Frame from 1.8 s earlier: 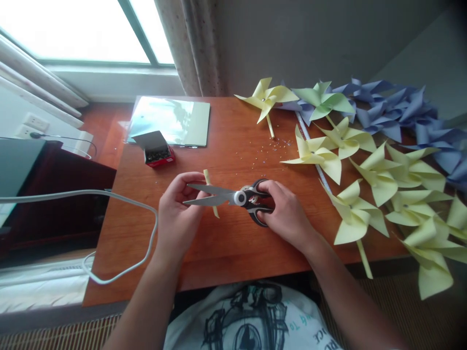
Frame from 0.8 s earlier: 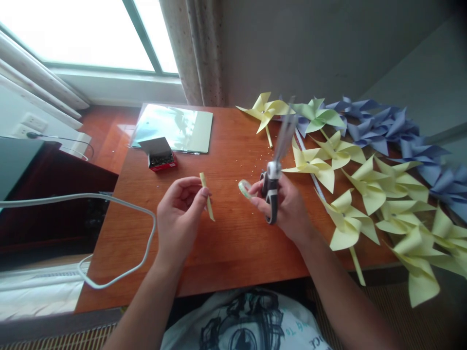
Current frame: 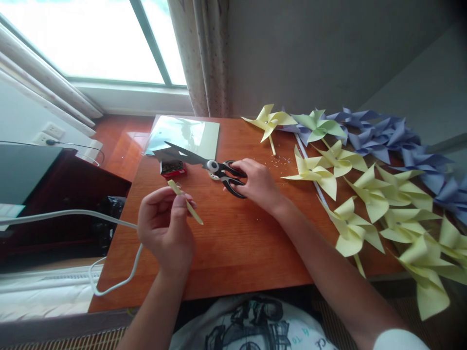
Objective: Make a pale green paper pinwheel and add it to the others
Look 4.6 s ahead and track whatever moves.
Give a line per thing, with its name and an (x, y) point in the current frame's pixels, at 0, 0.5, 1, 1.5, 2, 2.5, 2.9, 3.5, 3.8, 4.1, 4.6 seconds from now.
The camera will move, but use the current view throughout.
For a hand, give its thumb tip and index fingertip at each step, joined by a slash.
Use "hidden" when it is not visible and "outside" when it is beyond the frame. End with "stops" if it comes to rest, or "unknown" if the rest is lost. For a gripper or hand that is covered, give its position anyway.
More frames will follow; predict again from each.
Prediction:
black-handled scissors: (213, 167) (217, 204) (214, 202) (214, 202) (214, 202) (208, 204) (203, 211) (190, 198) (189, 199) (180, 199) (184, 199)
rolled yellow paper stick: (185, 202) (210, 205) (227, 208) (235, 215) (225, 209) (207, 202) (204, 203) (201, 200) (214, 198) (211, 192) (217, 190)
small tape roll: (227, 180) (216, 172) stops
left hand: (186, 196)/(176, 193) (211, 199)/(205, 193) (232, 203)/(227, 199) (239, 209)/(238, 207) (232, 203)/(231, 202) (215, 203)/(210, 201) (209, 207)/(206, 205) (206, 200)/(204, 199) (219, 197)/(217, 200) (215, 191)/(213, 192) (228, 197)/(228, 197)
right hand: (226, 185)/(227, 174) (225, 215)/(229, 205) (233, 201)/(228, 196) (237, 203)/(240, 200) (239, 198)/(238, 195) (226, 230)/(227, 210) (209, 254)/(207, 248) (199, 254)/(193, 246) (226, 248)/(216, 241) (235, 240)/(224, 233) (236, 174)/(231, 176)

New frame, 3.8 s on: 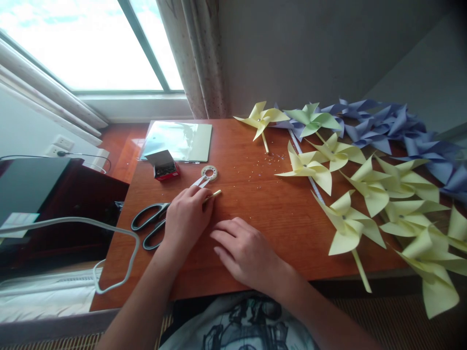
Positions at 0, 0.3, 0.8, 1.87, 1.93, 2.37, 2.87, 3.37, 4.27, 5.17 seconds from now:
pale green paper sheet: (195, 142) (195, 142) (195, 142) (202, 138) (211, 133) (243, 201) (264, 281) (262, 231) (276, 236) (237, 170)
left hand: (212, 198)/(210, 200) (207, 192)/(206, 193) (218, 197)/(220, 198) (240, 220)/(243, 224) (240, 220)/(243, 223) (215, 208)/(221, 205) (209, 218)/(216, 215) (234, 242)/(247, 238) (246, 244)/(264, 245) (208, 227)/(216, 219)
right hand: (217, 248)/(207, 241) (226, 240)/(215, 232) (226, 174)/(222, 176) (222, 142)/(221, 149) (229, 137)/(224, 140) (294, 224)/(276, 219) (278, 322)/(264, 317) (262, 259)/(250, 252) (303, 250)/(287, 247) (264, 183)/(250, 181)

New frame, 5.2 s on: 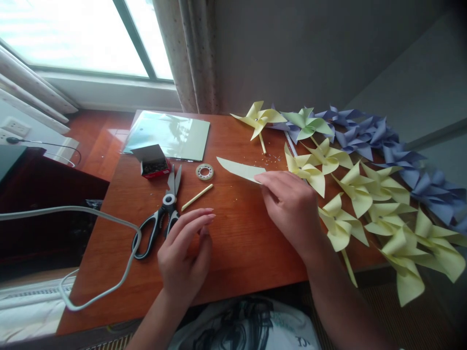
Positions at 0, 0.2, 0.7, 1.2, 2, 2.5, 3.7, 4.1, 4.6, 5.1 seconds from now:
pale green paper sheet: (243, 170) (251, 212) (241, 184) (241, 223) (247, 217) (243, 223) (253, 221) (239, 214) (232, 214) (234, 214)
left hand: (207, 230)/(217, 222) (199, 230)/(207, 221) (197, 228)/(204, 224) (198, 226)/(203, 220) (212, 258)/(221, 241) (201, 251)/(196, 226) (236, 243)/(241, 229) (259, 265)/(266, 235) (266, 259)/(256, 228) (266, 248)/(254, 219)
right hand: (268, 185)/(253, 182) (275, 228)/(259, 226) (260, 194)/(248, 198) (266, 240)/(252, 235) (260, 232)/(248, 230) (256, 242)/(245, 238) (275, 233)/(268, 227) (263, 219)/(258, 208) (243, 205)/(232, 190) (249, 203)/(237, 186)

